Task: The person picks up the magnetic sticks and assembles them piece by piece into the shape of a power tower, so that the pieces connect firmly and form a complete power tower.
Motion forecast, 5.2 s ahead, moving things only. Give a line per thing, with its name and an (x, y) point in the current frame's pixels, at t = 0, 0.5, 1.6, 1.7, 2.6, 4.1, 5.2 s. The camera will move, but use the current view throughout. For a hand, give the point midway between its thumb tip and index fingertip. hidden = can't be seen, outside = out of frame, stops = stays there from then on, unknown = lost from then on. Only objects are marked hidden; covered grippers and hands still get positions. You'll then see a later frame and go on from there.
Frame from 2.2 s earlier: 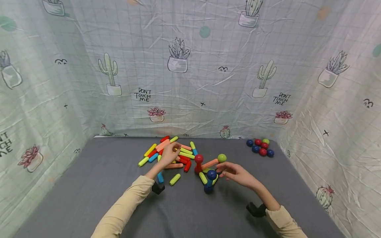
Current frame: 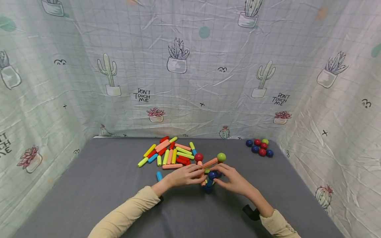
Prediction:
long peach magnetic stick: (202, 173) (203, 173) (203, 172) (203, 172) (203, 161) (205, 159) (205, 157)
long peach magnetic stick: (172, 166) (172, 166) (172, 166) (172, 166) (172, 166) (207, 169) (208, 171)
left hand: (202, 179) (204, 176) (206, 195) (205, 194) (187, 180) (204, 169) (205, 168)
right hand: (211, 177) (211, 177) (224, 159) (226, 159) (221, 176) (217, 166) (216, 166)

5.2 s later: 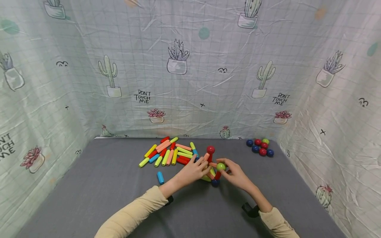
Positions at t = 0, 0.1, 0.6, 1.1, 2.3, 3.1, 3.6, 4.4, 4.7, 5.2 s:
long peach magnetic stick: (205, 158) (206, 158) (204, 160) (205, 160) (206, 157) (205, 158) (205, 158) (212, 168) stops
short lime magnetic stick: (175, 179) (175, 179) (175, 179) hidden (211, 169) (212, 166) (207, 164) (201, 163) stops
left hand: (205, 168) (203, 166) (178, 170) (177, 182) (207, 168) (208, 164) (191, 165) (197, 160) (192, 159) (189, 167)
right hand: (217, 167) (217, 166) (218, 174) (218, 168) (218, 167) (216, 167) (216, 175) (202, 190) (210, 180) (219, 166)

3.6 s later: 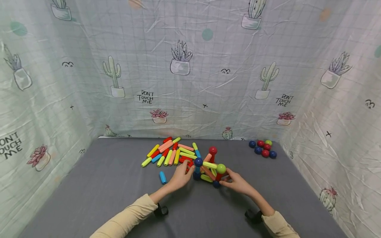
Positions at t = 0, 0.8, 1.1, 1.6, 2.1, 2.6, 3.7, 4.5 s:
long peach magnetic stick: (207, 159) (214, 170) (214, 169) (213, 169) (214, 170) (217, 170) hidden (213, 177)
short red magnetic stick: (190, 165) (190, 165) (190, 165) (189, 161) (188, 157) (210, 170) (213, 172) (203, 165)
left hand: (194, 166) (199, 161) (194, 159) (191, 168) (190, 158) (212, 172) (210, 170) (199, 158)
right hand: (218, 177) (204, 191) (212, 181) (222, 167) (220, 169) (220, 170) (222, 173) (208, 192)

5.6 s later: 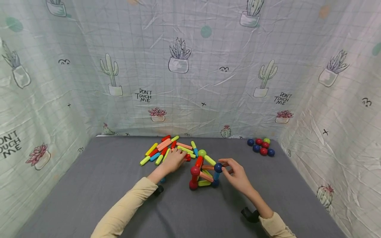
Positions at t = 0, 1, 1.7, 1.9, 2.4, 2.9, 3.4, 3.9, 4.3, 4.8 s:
short blue magnetic stick: (163, 180) (163, 180) (163, 180) (164, 180) (165, 180) (199, 153) (205, 149) (205, 149) (205, 148) (206, 146)
short red magnetic stick: (188, 158) (188, 158) (188, 158) (188, 158) (188, 158) (188, 158) (188, 158) (188, 158) (187, 158) (195, 150)
left hand: (186, 158) (210, 174) (192, 167) (175, 173) (165, 178) (198, 151) (203, 148) (188, 150) (185, 159) (196, 152)
right hand: (219, 166) (219, 169) (217, 177) (215, 179) (214, 183) (214, 184) (214, 182) (216, 177) stops

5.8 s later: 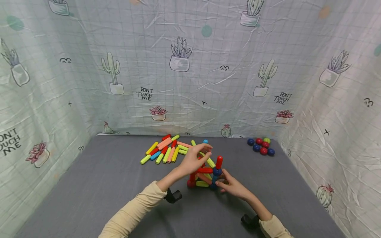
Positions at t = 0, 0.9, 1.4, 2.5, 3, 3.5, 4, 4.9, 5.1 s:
short lime magnetic stick: (160, 159) (160, 159) (162, 157) (193, 161) stops
dark blue magnetic ball: (271, 152) (271, 152) (271, 152) (271, 152) (271, 152) hidden hidden (208, 137) (208, 138)
left hand: (211, 152) (158, 160) (160, 160) (193, 160) (195, 165) (195, 168) stops
right hand: (215, 176) (216, 178) (215, 178) (215, 177) (232, 167) (267, 150) unknown

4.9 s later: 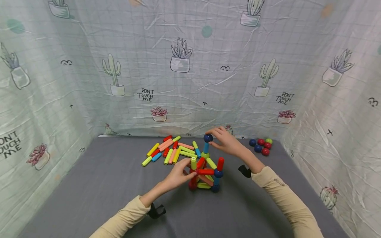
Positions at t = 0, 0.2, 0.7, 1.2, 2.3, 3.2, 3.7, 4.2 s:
red magnetic ball: (266, 152) (266, 152) (266, 152) hidden (211, 142) (197, 154) stops
right hand: (207, 139) (208, 139) (243, 139) (259, 148) (209, 145) (230, 138) (260, 141) (259, 149)

